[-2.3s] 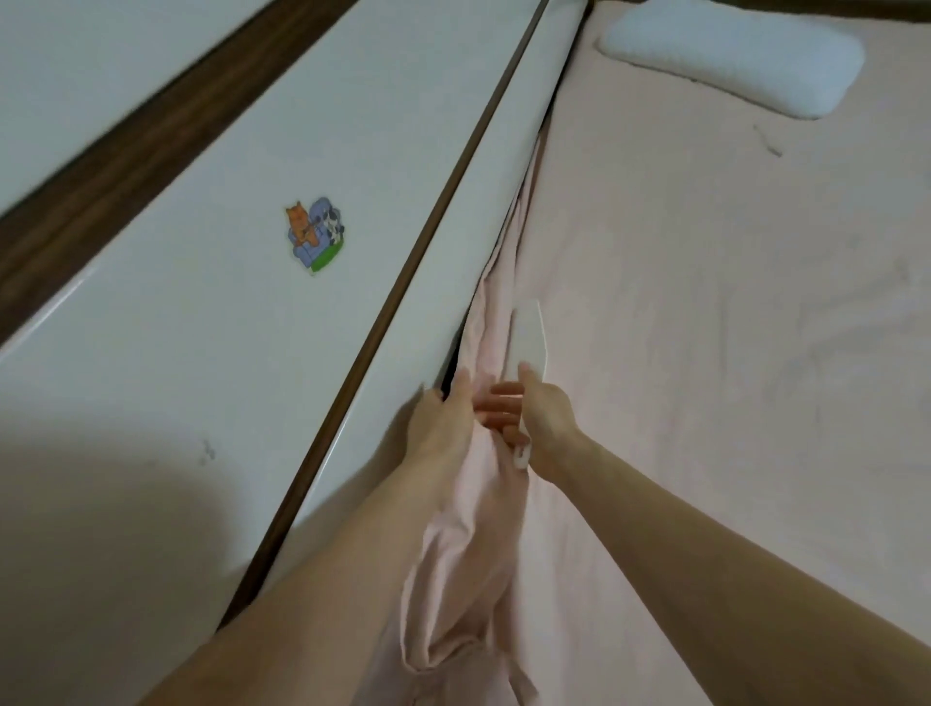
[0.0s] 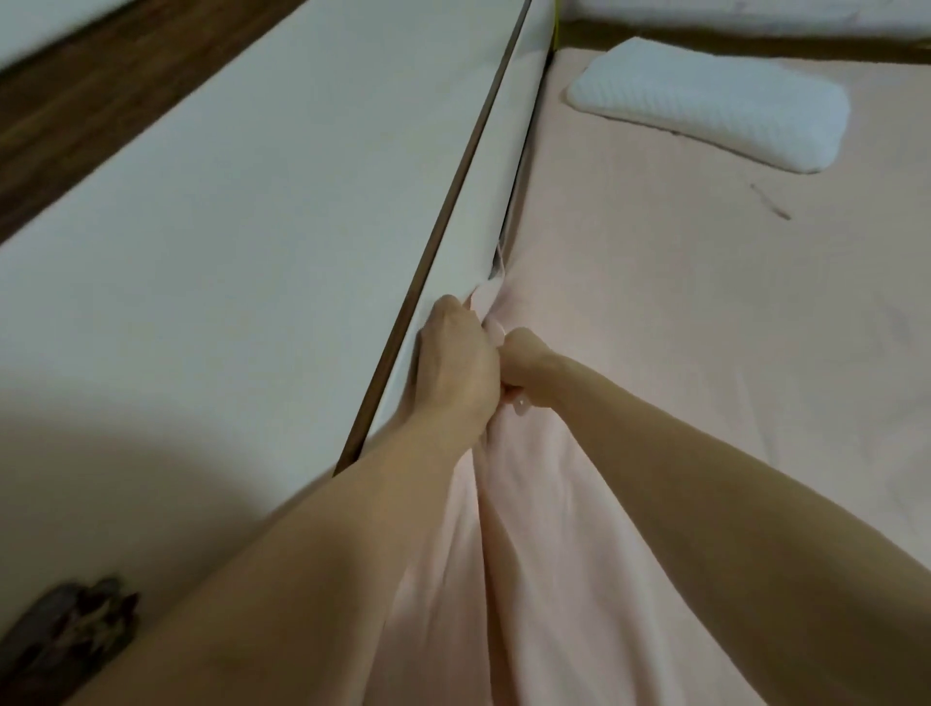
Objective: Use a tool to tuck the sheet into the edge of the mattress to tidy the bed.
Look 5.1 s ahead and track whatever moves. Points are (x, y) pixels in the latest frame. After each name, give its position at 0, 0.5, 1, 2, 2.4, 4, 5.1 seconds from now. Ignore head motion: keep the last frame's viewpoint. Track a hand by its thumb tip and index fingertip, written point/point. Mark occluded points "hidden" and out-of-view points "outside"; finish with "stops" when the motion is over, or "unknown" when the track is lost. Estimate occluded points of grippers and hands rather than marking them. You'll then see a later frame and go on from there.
white plastic sheet-tucking paddle: (519, 403) (498, 346) (529, 304) (541, 282) (522, 275) (503, 425) (506, 441)
pink bed sheet: (684, 349) (701, 388) (716, 373) (710, 368) (700, 361) (756, 478) (773, 541)
left hand: (463, 318)/(463, 312) (463, 385)/(463, 381) (481, 348)/(480, 311) (483, 260)/(474, 234) (491, 264)/(488, 249) (487, 516)/(457, 532) (417, 522)/(394, 530)
right hand: (500, 368)/(492, 372) (503, 383)/(491, 389) (535, 336)/(522, 340) (569, 321)/(578, 276) (516, 292)/(522, 279) (519, 465)/(495, 445) (505, 458)/(491, 433)

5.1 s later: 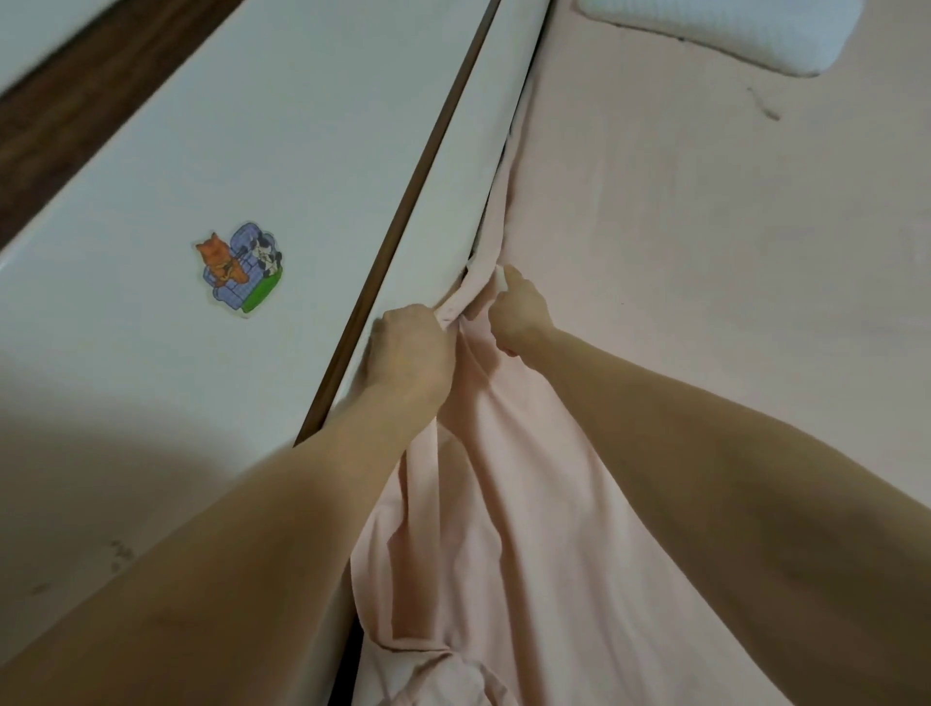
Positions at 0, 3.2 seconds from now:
white plastic sheet-tucking paddle: (499, 281) outside
pink bed sheet: (684, 320) (602, 645)
left hand: (430, 319)/(414, 332) outside
right hand: (498, 290)/(488, 279) outside

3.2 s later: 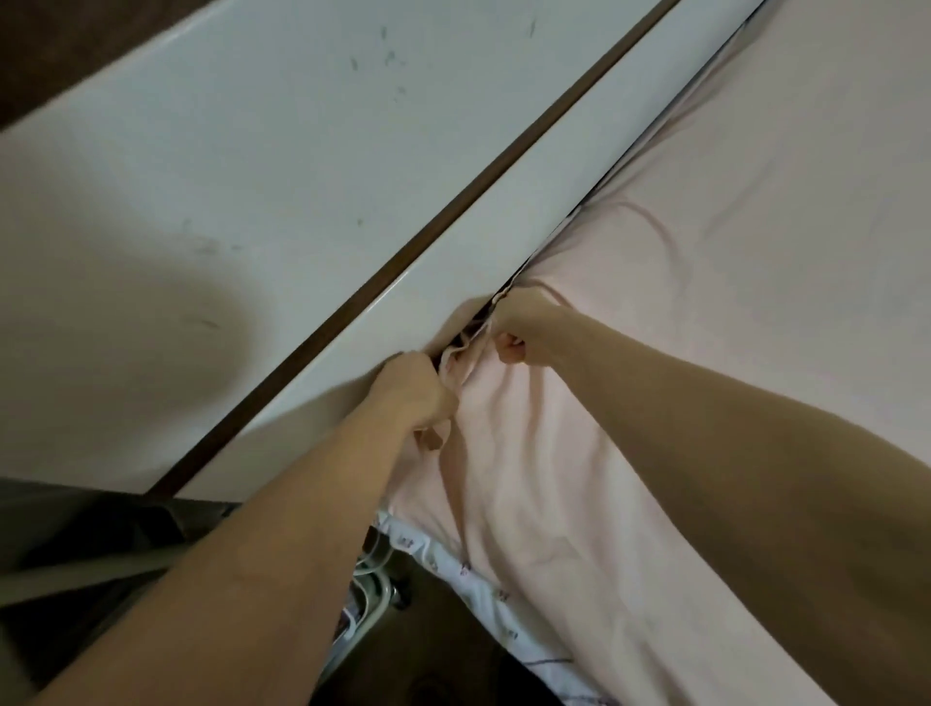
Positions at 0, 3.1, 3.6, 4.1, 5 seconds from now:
white plastic sheet-tucking paddle: (498, 303) (645, 223) (638, 187) (633, 158) (731, 85)
pink bed sheet: (713, 306) (878, 241) (869, 120) (860, 108) (919, 138)
left hand: (446, 398)/(427, 400) (540, 333)/(534, 333) (589, 231)/(569, 232) (618, 244)/(570, 226) (668, 222)/(641, 192)
right hand: (505, 334)/(500, 316) (706, 270)/(676, 243) unknown

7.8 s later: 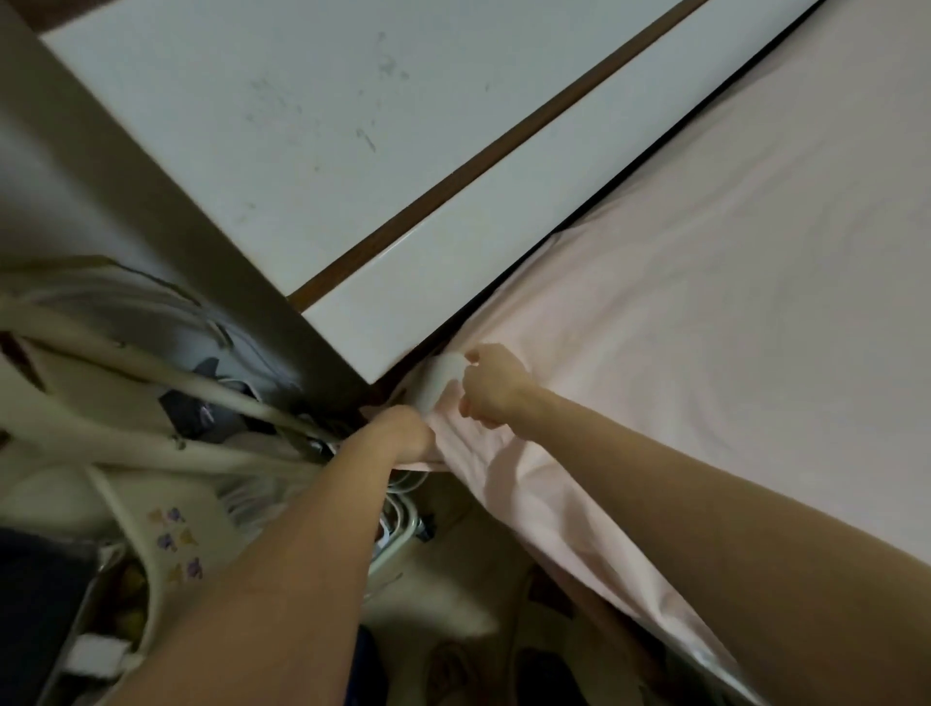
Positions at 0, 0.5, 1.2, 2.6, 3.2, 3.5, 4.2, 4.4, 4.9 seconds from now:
white plastic sheet-tucking paddle: (441, 381) (508, 456) (478, 440) (668, 615) (817, 628) outside (833, 649) (878, 670) outside
pink bed sheet: (727, 306) (796, 408) (728, 448) (893, 594) outside outside outside outside outside
left hand: (422, 437)/(411, 446) (494, 497)/(526, 513) (434, 466)/(434, 480) (662, 676)/(645, 680) (669, 672)/(597, 642) outside (827, 688)/(835, 684) (845, 698)/outside outside
right hand: (477, 389)/(469, 380) (576, 478)/(583, 481) (544, 475)/(537, 473) (740, 688)/outside outside outside outside outside outside

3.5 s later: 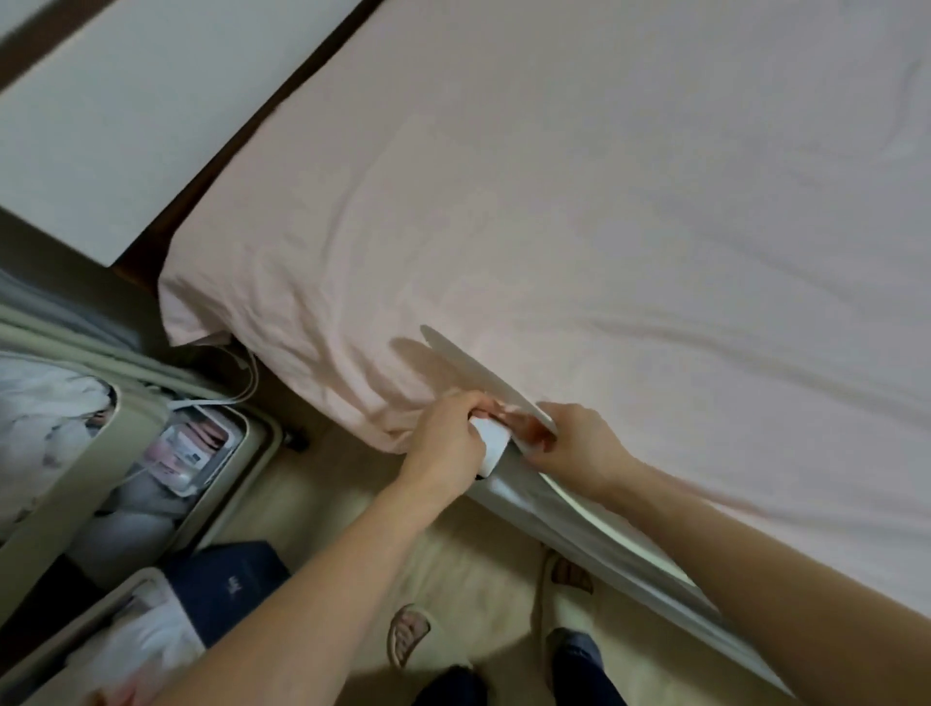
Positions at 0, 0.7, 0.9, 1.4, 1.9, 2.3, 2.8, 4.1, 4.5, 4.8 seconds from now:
white plastic sheet-tucking paddle: (480, 374) (498, 339) (506, 330) (489, 365) (464, 369) (480, 360) (480, 359) (529, 354) (520, 374) (519, 385)
pink bed sheet: (582, 233) (592, 232) (591, 237) (579, 256) (568, 260) (579, 256) (577, 250) (573, 228) stops
left hand: (464, 419)/(496, 402) (487, 361)/(503, 362) (498, 362)/(476, 378) (490, 393)/(495, 409) (488, 394)/(491, 394) (484, 408)/(486, 416) (439, 421)/(459, 419) (453, 408)/(443, 415) (449, 400)/(437, 407) (462, 401)/(457, 403)
right hand: (526, 444)/(530, 443) (554, 385)/(556, 394) (546, 372)/(563, 399) (516, 423)/(508, 418) (524, 415)/(515, 418) (514, 419)/(505, 420) (513, 382)/(530, 394) (550, 322)/(561, 329) (547, 346)/(546, 348) (550, 363)/(538, 362)

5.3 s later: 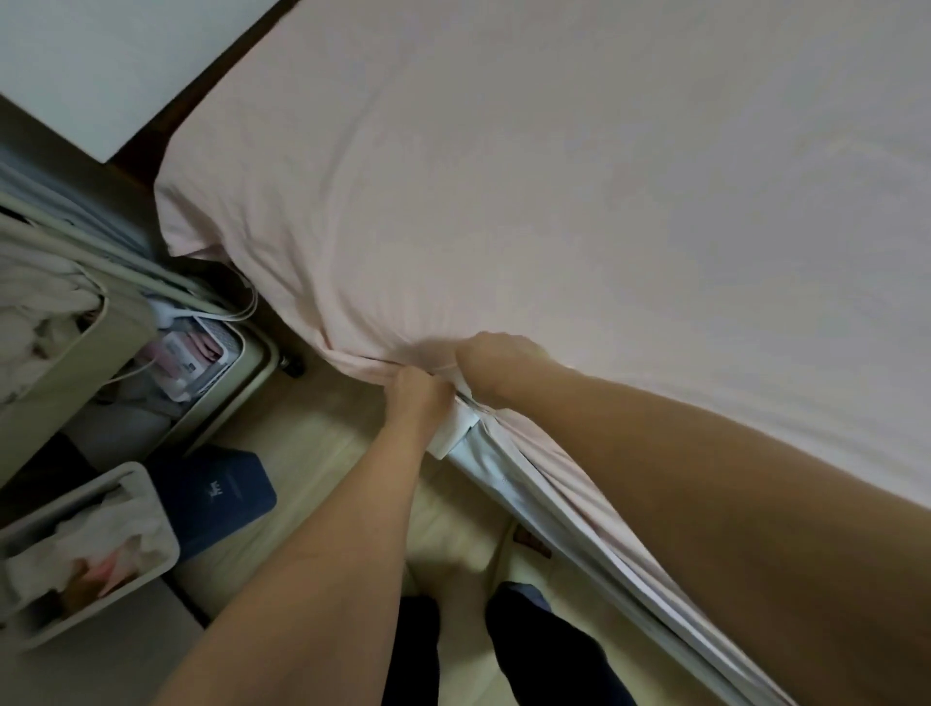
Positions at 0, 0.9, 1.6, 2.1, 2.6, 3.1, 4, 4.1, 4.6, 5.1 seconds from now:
white plastic sheet-tucking paddle: (460, 384) (468, 379) (395, 363) (379, 372) (577, 388) (616, 530) (689, 553) (667, 558) (647, 600) (684, 609)
pink bed sheet: (582, 218) (582, 227) (547, 177) (531, 195) (645, 268) (645, 268) (641, 326) (642, 326) (648, 330) (663, 329)
left hand: (444, 382)/(436, 384) (432, 375)/(428, 381) (390, 377)/(391, 371) (358, 349)/(358, 355) (526, 471)/(526, 473) (556, 510)/(577, 480) (596, 566)/(582, 533) (578, 558)/(579, 529) (601, 551)/(596, 539) (600, 568)/(602, 551)
right hand: (477, 366)/(468, 359) (484, 386)/(485, 390) (412, 359)/(404, 349) (382, 356)/(380, 344) (625, 450)/(604, 425) (645, 601)/(653, 582) (682, 636)/(708, 618) (692, 658)/(705, 625) (714, 665)/(704, 631) (747, 681)/(725, 638)

